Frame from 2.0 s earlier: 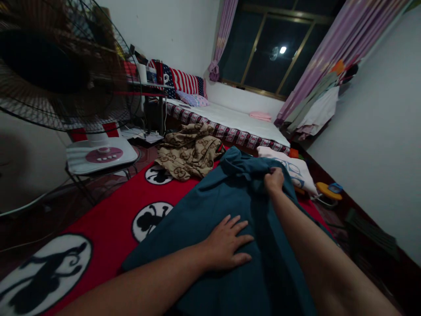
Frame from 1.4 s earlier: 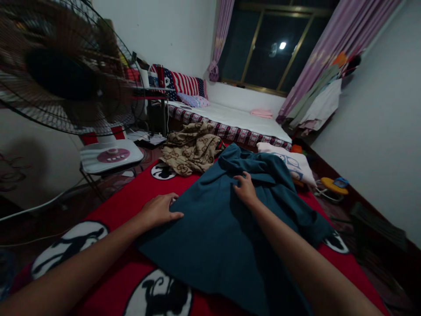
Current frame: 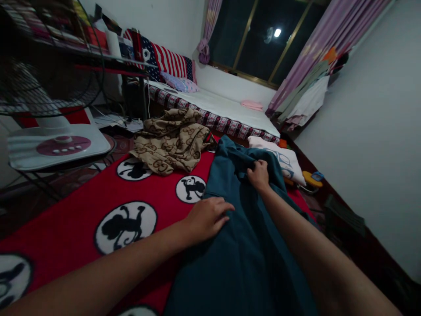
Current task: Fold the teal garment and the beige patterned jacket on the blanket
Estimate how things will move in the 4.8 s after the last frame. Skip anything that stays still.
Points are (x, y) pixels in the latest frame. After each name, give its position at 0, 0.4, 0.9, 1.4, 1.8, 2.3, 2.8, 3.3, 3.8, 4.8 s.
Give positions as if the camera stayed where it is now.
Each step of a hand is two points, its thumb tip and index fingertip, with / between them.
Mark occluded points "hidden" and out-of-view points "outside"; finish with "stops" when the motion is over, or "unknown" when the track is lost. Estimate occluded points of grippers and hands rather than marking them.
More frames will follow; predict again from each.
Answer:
teal garment: (240, 211) (240, 214) (247, 205) (243, 198) (240, 195) (238, 193) (239, 192) (243, 209) (248, 219) (244, 209)
left hand: (227, 217)/(237, 211) (226, 230)/(231, 230) (246, 252)/(252, 211) (251, 247)/(244, 208) (245, 244)/(246, 209) (244, 227)/(246, 211) (243, 230)/(244, 206) (252, 252)/(239, 204) (227, 195)/(233, 182) (238, 191)/(234, 178)
right hand: (249, 170)/(251, 165) (241, 174)/(237, 165) (253, 174)/(253, 174) (228, 150)/(233, 144) (238, 155)/(235, 155) (233, 147)/(234, 139) (229, 142)/(232, 135) (217, 170)/(219, 161) (228, 228)/(232, 200) unknown

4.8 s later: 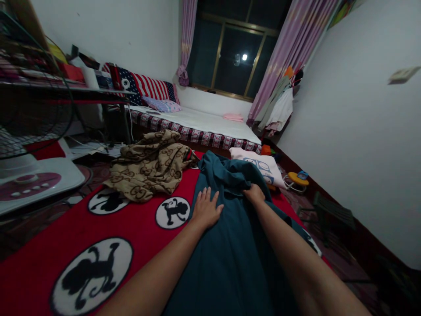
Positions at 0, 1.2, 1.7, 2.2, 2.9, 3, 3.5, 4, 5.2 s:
teal garment: (230, 224) (233, 233) (233, 233) (232, 234) (232, 238) (233, 240) (234, 242) (234, 232) (233, 228)
left hand: (223, 205)/(218, 192) (222, 206)/(218, 194) (222, 206)/(217, 194) (219, 201)/(217, 192) (216, 198)/(217, 197) (216, 196)/(217, 200) (200, 184)/(201, 184) (210, 192)/(213, 181) (229, 212)/(230, 197)

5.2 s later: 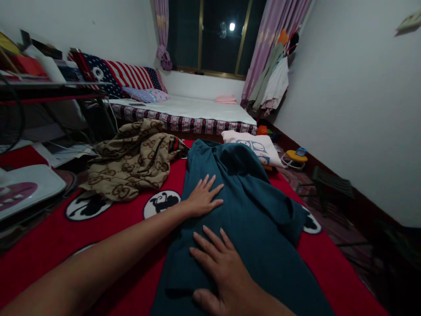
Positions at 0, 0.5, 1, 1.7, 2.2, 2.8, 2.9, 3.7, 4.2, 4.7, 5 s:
teal garment: (227, 215) (230, 232) (227, 226) (222, 212) (220, 215) (221, 221) (221, 221) (235, 229) (234, 226) (218, 239) (222, 231)
left hand: (222, 199)/(223, 183) (208, 309)/(228, 267) (213, 211)/(218, 199) (204, 188)/(197, 175) (205, 188)/(197, 175) (208, 196)/(200, 181) (207, 202)/(201, 187) (224, 216)/(222, 200) (222, 215)/(223, 204) (227, 235)/(235, 232) (219, 217)/(229, 214)
right hand: (196, 299)/(189, 252) (216, 297)/(210, 302) (204, 293)/(203, 298) (203, 179)/(208, 168) (205, 176)/(209, 167) (215, 199)/(220, 185) (217, 204)/(221, 189) (291, 206)/(299, 192) (289, 196)/(297, 196) (215, 274)/(207, 248) (298, 280)/(298, 250)

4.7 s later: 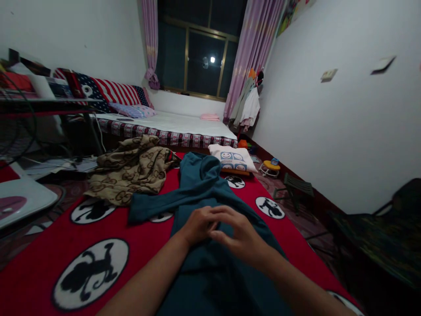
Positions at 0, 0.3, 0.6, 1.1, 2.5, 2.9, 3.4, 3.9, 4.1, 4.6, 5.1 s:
teal garment: (210, 221) (213, 221) (213, 224) (214, 222) (204, 211) (205, 206) (203, 213) (204, 216) stops
left hand: (217, 222)/(223, 220) (210, 209)/(217, 207) (200, 202)/(201, 186) (193, 168)/(198, 168) (213, 207)/(216, 201) (208, 200)/(210, 189) (203, 198)/(207, 194) (213, 207)/(217, 201) (214, 210)/(218, 208) (199, 192)/(205, 187) (160, 206)/(171, 188)
right hand: (211, 233)/(205, 220) (268, 247)/(268, 229) (272, 253)/(269, 237) (258, 247)/(251, 229) (217, 170)/(209, 154) (213, 149)/(214, 149) (214, 174)/(214, 164) (226, 199)/(226, 195) (218, 201)/(216, 187) (204, 187)/(205, 177) (199, 191)/(203, 183)

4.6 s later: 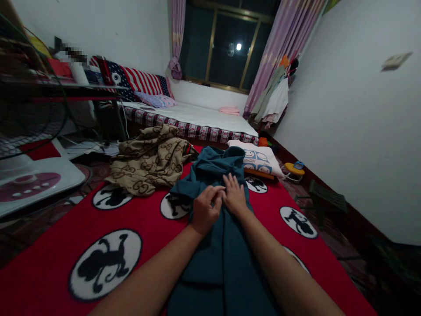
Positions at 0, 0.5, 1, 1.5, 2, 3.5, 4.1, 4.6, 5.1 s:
teal garment: (218, 218) (217, 218) (227, 223) (222, 216) (223, 212) (224, 228) (221, 213) (221, 211) (219, 208)
left hand: (220, 194)/(226, 189) (175, 202)/(188, 184) (257, 264)/(262, 241) (223, 201)/(216, 187) (220, 204)/(221, 190) (210, 236)/(208, 220) (224, 208)/(231, 208) (220, 209)/(230, 194) (223, 208)/(225, 197)
right hand: (223, 187)/(225, 176) (217, 190)/(221, 182) (250, 180)/(238, 177) (240, 184)/(242, 179) (241, 158)/(246, 152) (241, 225)/(243, 218) (234, 164)/(236, 174) (233, 159)/(236, 159) (235, 168)/(232, 162)

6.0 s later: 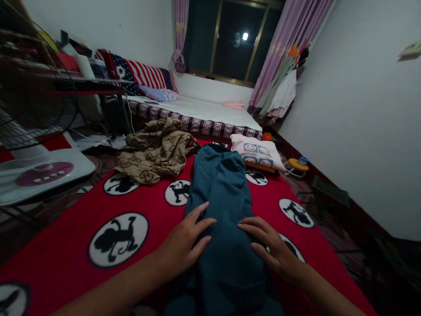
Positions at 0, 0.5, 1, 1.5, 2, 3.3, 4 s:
teal garment: (220, 211) (223, 219) (223, 227) (221, 232) (220, 229) (221, 234) (225, 230)
left hand: (205, 236)/(216, 223) (190, 264)/(218, 256) (211, 208)/(208, 200) (190, 291)/(196, 289) (183, 293)/(195, 280) (165, 311)/outside (215, 216)/(225, 235)
right hand: (253, 241)/(241, 226) (254, 259)/(236, 254) (249, 203)/(244, 205) (265, 282)/(249, 284) (230, 315)/(224, 264) (274, 279)/(268, 283) (273, 263)/(255, 261)

